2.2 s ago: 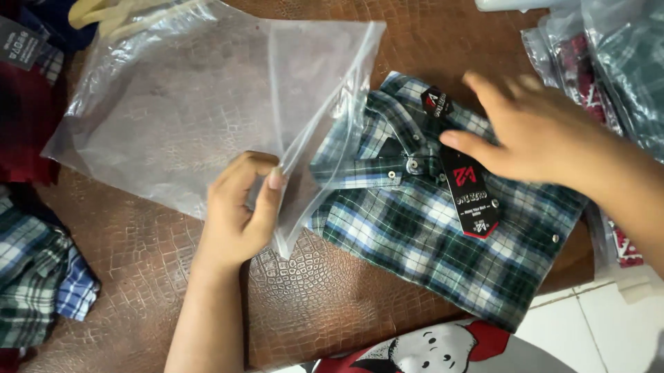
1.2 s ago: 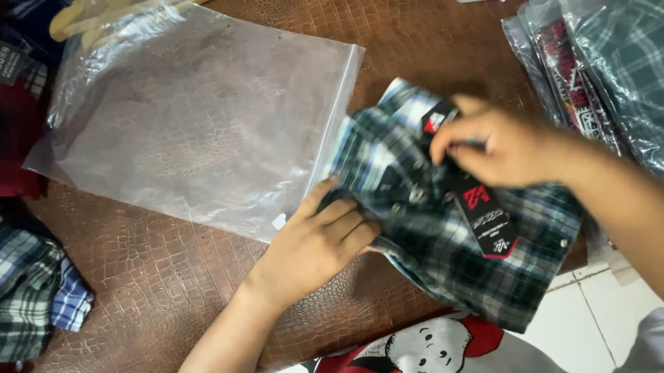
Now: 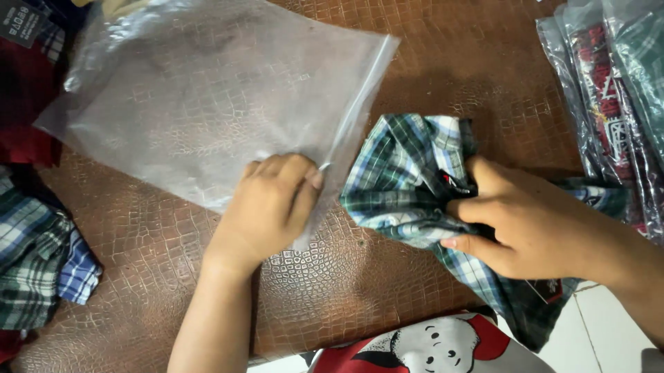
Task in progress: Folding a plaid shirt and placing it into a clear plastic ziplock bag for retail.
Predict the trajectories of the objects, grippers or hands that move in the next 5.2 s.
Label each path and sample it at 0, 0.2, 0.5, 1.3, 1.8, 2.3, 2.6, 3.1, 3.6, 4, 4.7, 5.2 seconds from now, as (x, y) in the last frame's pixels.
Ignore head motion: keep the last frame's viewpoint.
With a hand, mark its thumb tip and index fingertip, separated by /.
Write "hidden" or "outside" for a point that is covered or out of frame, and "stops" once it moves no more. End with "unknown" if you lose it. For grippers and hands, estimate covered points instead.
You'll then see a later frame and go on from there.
green plaid shirt: (467, 218) (466, 218) (472, 219) (460, 176) (468, 180) (429, 181) (383, 143) (337, 87) (324, 81) (296, 77) (341, 99) (338, 94)
clear plastic ziplock bag: (218, 109) (253, 120) (267, 116) (358, 102) (359, 95) (363, 95) (340, 80) (313, 79) (319, 87) (305, 82) (350, 109) (347, 102)
left hand: (312, 176)/(314, 181) (339, 199)/(340, 185) (357, 202)/(346, 190) (409, 262)/(400, 248) (385, 282)/(384, 240) (334, 179)/(356, 151) (364, 200)/(353, 173) (353, 199)/(338, 133) (305, 155)/(299, 130) (323, 170)/(293, 131) (266, 148)/(250, 121) (257, 159)/(273, 158)
right hand: (456, 244)/(464, 232) (460, 248)/(475, 241) (472, 250)/(491, 246) (432, 163)/(457, 147) (439, 156)/(463, 147) (395, 173)/(419, 175) (338, 104)/(365, 94) (285, 22)/(306, 39) (313, 146)/(275, 90) (255, 87)/(249, 43) (354, 127)/(344, 67) (359, 95)/(369, 35)

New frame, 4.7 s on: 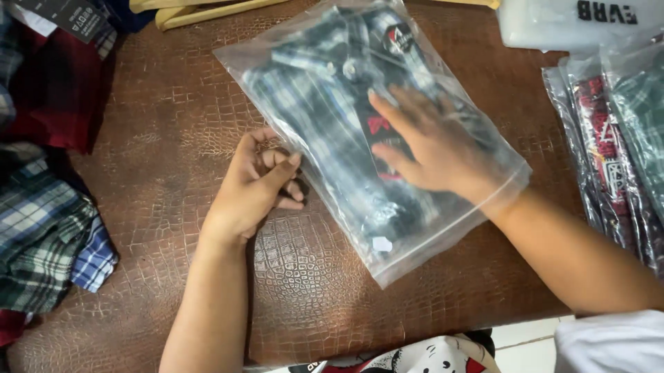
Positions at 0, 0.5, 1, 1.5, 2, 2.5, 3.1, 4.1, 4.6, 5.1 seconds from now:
green plaid shirt: (368, 119) (366, 115) (363, 112) (367, 117) (363, 122) (364, 119) (292, 133) (332, 139) (348, 151) (337, 149)
clear plastic ziplock bag: (373, 130) (371, 123) (371, 122) (373, 125) (368, 131) (372, 128) (294, 144) (340, 138) (353, 149) (338, 146)
left hand: (295, 158)/(281, 133) (284, 168)/(298, 168) (317, 167)/(303, 132) (303, 155)/(288, 136) (278, 148)/(287, 167) (205, 111)/(214, 108) (87, 112)/(44, 103) (275, 146)/(244, 126) (277, 145)/(241, 105) (283, 139)/(248, 101)
right hand: (375, 146)/(371, 93) (383, 118)/(394, 67) (369, 101)/(371, 49) (360, 146)/(361, 89) (381, 181)/(361, 132) (418, 201)/(410, 134) (351, 239)/(361, 149) (456, 136)/(438, 108) (447, 160)/(431, 91) (439, 208)/(417, 123)

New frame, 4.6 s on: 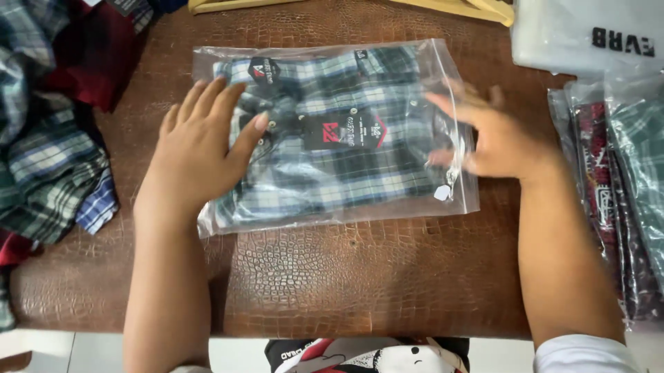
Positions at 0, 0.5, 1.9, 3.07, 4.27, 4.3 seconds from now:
green plaid shirt: (327, 135) (321, 135) (311, 135) (320, 118) stops
clear plastic ziplock bag: (337, 137) (327, 135) (324, 133) (336, 133) (313, 140) (313, 140)
left hand: (261, 119)/(239, 83) (274, 119)/(251, 84) (280, 93)/(264, 64) (243, 79)/(210, 54) (437, 12)/(424, 25) (436, 12)/(422, 26)
right hand: (432, 162)/(424, 94) (420, 209)/(409, 124) (264, 95)/(286, 66) outside (451, 24)/(452, 29) (451, 23)/(452, 30)

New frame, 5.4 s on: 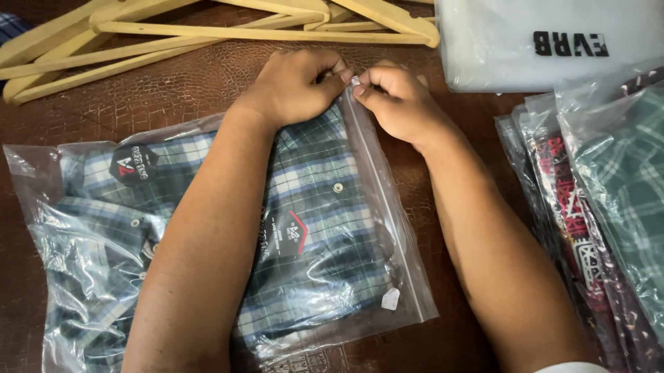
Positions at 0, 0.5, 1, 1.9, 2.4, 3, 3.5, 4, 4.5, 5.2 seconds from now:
small white zipper slider: (356, 81) (355, 86) (353, 81) (352, 90) (354, 86) (353, 90) (356, 91) (351, 96) stops
left hand: (341, 81)/(338, 85) (338, 86)/(340, 92) (336, 84)/(337, 85) (338, 86)/(341, 86) (337, 84)/(339, 84) (344, 86)/(338, 98) (343, 91)/(338, 100) (338, 85)/(340, 97) (335, 85)/(341, 95) (345, 91)/(341, 101)
right hand: (358, 92)/(359, 90) (355, 92)/(360, 96) (354, 90)/(358, 95) (349, 100)/(350, 99) (351, 102)/(351, 104) (349, 104)/(353, 107) (351, 105)/(350, 106) (350, 108)/(342, 107) (350, 110)/(348, 111) (352, 116)/(349, 113)

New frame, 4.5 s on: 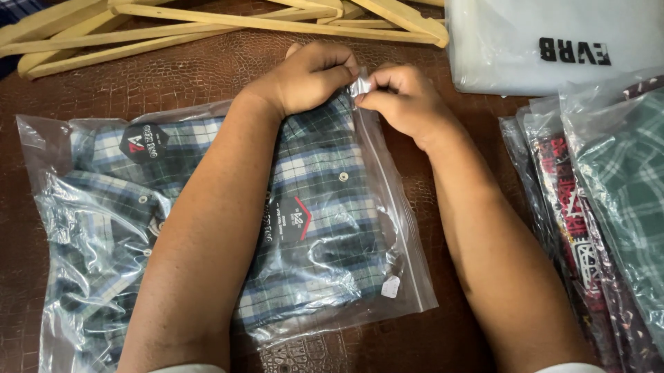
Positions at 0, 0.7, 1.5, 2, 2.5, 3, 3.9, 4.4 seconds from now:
clear plastic ziplock bag: (233, 218) (234, 218) (234, 217) (233, 217) (232, 218) (232, 218) (231, 218) (218, 226)
left hand: (349, 75)/(354, 86) (358, 82)/(353, 92) (354, 80)/(355, 91) (356, 80)/(354, 90) (347, 76)/(354, 84) (355, 81)/(350, 83) (351, 77)/(351, 84) (507, 172)/(530, 154)
right hand: (362, 102)/(360, 103) (363, 108)/(360, 105) (363, 101)/(362, 103) (358, 111)/(355, 109) (357, 98)/(352, 92) (346, 110)/(367, 117) (347, 119)/(366, 123) (344, 119)/(345, 108)

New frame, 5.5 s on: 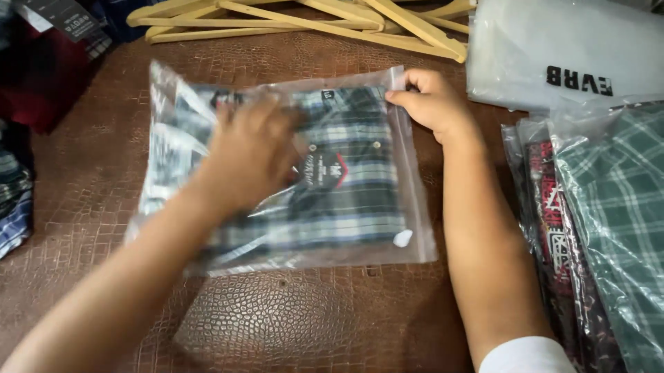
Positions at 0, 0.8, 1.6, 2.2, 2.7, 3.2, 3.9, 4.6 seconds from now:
green plaid shirt: (285, 171) (269, 192) (264, 214) (281, 109) (312, 91) (320, 96) (285, 92) (274, 85)
clear plastic ziplock bag: (288, 171) (275, 201) (271, 221) (289, 119) (323, 105) (327, 107) (299, 99) (295, 93)
left hand: (307, 141)/(301, 111) (224, 194)/(222, 136) (132, 187)/(107, 174) (131, 50)/(113, 39) (335, 197)/(349, 148) (311, 233)/(297, 213) (280, 220)/(272, 191) (284, 132)/(277, 127)
right hand: (390, 97)/(391, 95) (382, 147)/(370, 125) (346, 170)/(346, 168) (384, 99)/(383, 96) (413, 95)/(430, 120) (422, 91)/(441, 108) (325, 179)/(329, 183) (315, 156)/(318, 138)

